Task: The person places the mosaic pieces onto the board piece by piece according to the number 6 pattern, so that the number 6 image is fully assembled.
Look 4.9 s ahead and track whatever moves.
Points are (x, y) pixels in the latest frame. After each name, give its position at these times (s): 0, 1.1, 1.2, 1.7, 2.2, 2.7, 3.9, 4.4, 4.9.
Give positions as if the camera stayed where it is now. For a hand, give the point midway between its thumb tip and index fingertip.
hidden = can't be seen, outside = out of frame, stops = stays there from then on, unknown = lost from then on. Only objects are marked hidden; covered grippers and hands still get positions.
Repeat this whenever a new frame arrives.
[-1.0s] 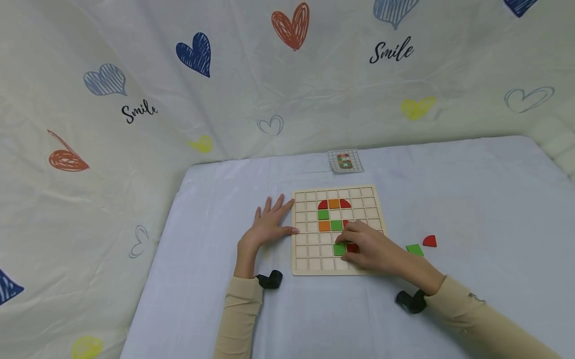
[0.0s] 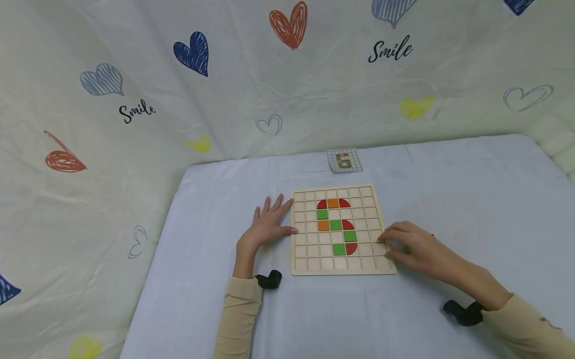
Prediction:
red quarter-circle tile: hidden hidden hidden hidden (429, 240) (431, 240) (429, 238) (417, 233) (394, 232)
right hand: (391, 251) (417, 253) (417, 253) (413, 252) (431, 244) (438, 245) (434, 244) (420, 238) (395, 234)

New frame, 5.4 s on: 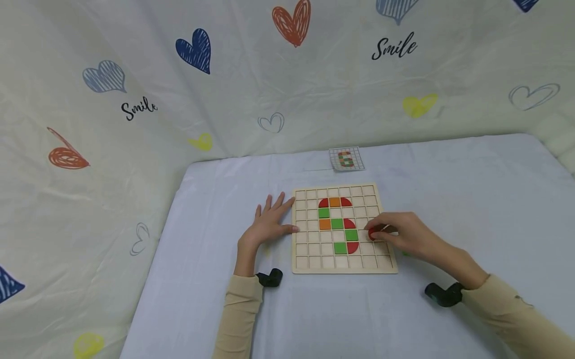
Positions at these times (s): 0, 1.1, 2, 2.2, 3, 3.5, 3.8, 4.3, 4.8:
red quarter-circle tile: (375, 232) (328, 246) stops
right hand: (377, 236) (330, 245) (332, 248) (340, 244) (390, 243) (416, 246) (416, 252) stops

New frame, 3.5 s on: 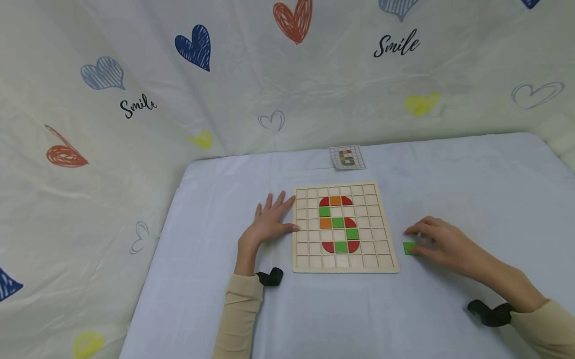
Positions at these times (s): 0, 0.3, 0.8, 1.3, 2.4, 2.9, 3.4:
green square tile: (411, 248) (410, 248) (411, 248) (410, 245) (382, 237) (360, 234) (341, 236)
right hand: (418, 246) (418, 252) (415, 249) (414, 250) (388, 241) (367, 238) (347, 238)

